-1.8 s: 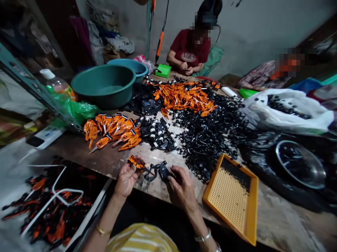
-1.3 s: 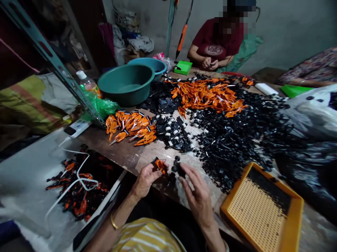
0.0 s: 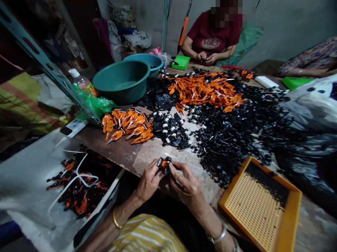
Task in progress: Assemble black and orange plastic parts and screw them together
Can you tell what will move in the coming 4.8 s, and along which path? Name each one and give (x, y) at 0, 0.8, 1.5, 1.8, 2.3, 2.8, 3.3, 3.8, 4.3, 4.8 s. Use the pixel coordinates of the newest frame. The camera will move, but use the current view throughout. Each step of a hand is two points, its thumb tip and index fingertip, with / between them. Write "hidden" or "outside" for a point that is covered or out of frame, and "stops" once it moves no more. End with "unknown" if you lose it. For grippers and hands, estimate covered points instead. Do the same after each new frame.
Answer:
orange toy car body with black wheel frame: (164, 164) (159, 160) (165, 160) (174, 170) (198, 179) (208, 194) (211, 193) (210, 193) (209, 192) (207, 191)
black toy car chassis: (167, 169) (162, 164) (165, 165) (175, 175) (197, 182) (206, 195) (209, 195) (208, 194) (207, 194) (207, 191)
left hand: (165, 171)/(170, 165) (162, 170)/(165, 158) (169, 160)/(167, 156) (182, 177)/(181, 170) (210, 174)/(203, 176) (218, 185)/(213, 190) (222, 187)/(214, 190) (221, 186)/(213, 190) (219, 184)/(213, 187) (216, 180)/(213, 184)
right hand: (173, 177)/(167, 165) (166, 172)/(162, 160) (172, 171)/(169, 165) (185, 183)/(179, 171) unknown

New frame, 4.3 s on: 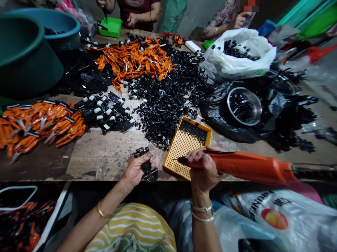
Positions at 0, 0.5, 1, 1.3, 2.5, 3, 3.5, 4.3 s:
orange electric screwdriver: (242, 167) (251, 166) (231, 180) (227, 177) (269, 184) (251, 173) (247, 170) (240, 195)
right hand: (204, 152)/(200, 157) (209, 154)/(211, 151) (192, 169)/(195, 161) (185, 169)/(186, 161) (222, 162)/(214, 169) (213, 156)/(206, 163) (210, 155)/(214, 151) (199, 179)/(206, 173)

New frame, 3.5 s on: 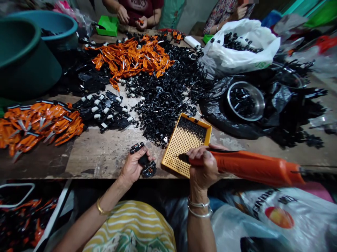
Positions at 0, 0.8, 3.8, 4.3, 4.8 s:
orange electric screwdriver: (245, 166) (229, 190) hidden hidden hidden
orange toy car body shell: hidden hidden hidden (62, 133) (71, 151)
right hand: (205, 151)/(209, 148) (192, 175)/(199, 169) unknown

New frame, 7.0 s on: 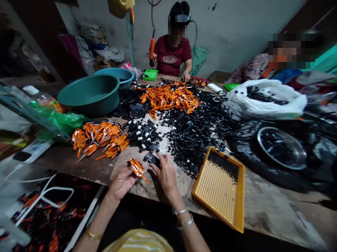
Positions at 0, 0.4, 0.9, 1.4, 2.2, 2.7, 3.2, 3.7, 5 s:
orange toy car body shell: (138, 169) (141, 166) (131, 159) (127, 154) stops
small black wheel axle: hidden hidden (184, 145) (177, 173) (173, 180) (175, 181) (176, 179) (182, 174) (170, 170)
small black plastic frame piece: hidden hidden hidden hidden hidden hidden (168, 130) (170, 162) (159, 172)
left hand: (134, 166)/(137, 161) (137, 164)/(139, 158) (135, 159)/(137, 155) (157, 169)/(159, 159) (170, 166)/(171, 156) (165, 132)/(169, 133) (169, 133)/(170, 134) (172, 160)/(169, 159) (158, 166)/(162, 170)
right hand: (153, 164)/(156, 156) (186, 147)/(184, 145) (185, 145)/(185, 147) (180, 167)/(178, 169) (170, 184)/(174, 171) (173, 184)/(177, 172) (174, 185)/(178, 172) (178, 180)/(187, 167) (168, 177)/(169, 161)

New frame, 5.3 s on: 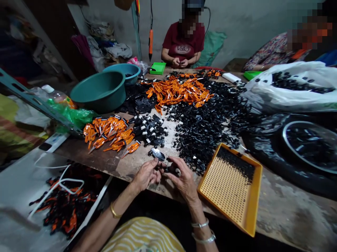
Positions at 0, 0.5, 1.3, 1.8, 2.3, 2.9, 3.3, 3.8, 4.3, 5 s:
small black wheel axle: (170, 169) (164, 170) (164, 167) (162, 169) (163, 170) (155, 168) (150, 166) (151, 167) (152, 169) (154, 173)
small black plastic frame piece: (161, 167) (161, 170) (162, 166) (159, 169) (161, 170) (153, 168) (147, 166) (148, 167) (150, 167) (152, 171)
tiny black plastic piece: hidden hidden hidden hidden hidden hidden hidden (194, 150) (179, 164) (158, 179)
left hand: (158, 158)/(164, 166) (160, 159)/(163, 168) (166, 169)/(163, 157) (164, 178)/(166, 158) (162, 174)/(164, 168) unknown
right hand: (167, 173)/(169, 157) (161, 177)/(164, 161) (163, 171)/(166, 160) (165, 172)/(164, 163) (167, 169)/(168, 168) (186, 156)/(184, 156) (199, 150)/(197, 151) (195, 148)/(197, 151) (180, 166)/(181, 164) (157, 184)/(158, 183)

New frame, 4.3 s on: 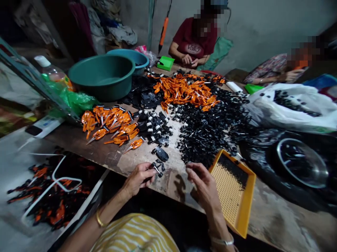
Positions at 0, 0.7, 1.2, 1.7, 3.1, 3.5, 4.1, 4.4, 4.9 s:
small black wheel axle: (158, 168) (160, 173) (161, 173) (158, 166) (152, 166) (127, 176) (119, 187) (130, 170) (159, 165)
small black plastic frame piece: (155, 166) (158, 171) (159, 171) (155, 164) (149, 166) (124, 177) (117, 188) (128, 169) (156, 164)
tiny black plastic piece: (187, 166) (163, 180) (162, 180) hidden hidden hidden hidden hidden hidden
left hand: (157, 171)/(155, 173) (160, 174)/(158, 179) (162, 175)/(157, 180) (158, 171)/(155, 175) (150, 173)/(151, 173) (122, 186)/(128, 184) (115, 198)/(119, 196) (128, 179)/(133, 180) (157, 171)/(157, 173)
right hand: (189, 169)/(187, 166) (164, 185)/(163, 183) (164, 184)/(163, 188) (178, 177)/(178, 173) (167, 178)/(166, 181) (132, 168)/(136, 168) (106, 136)/(109, 133) (184, 153)/(183, 149) (188, 160)/(186, 159)

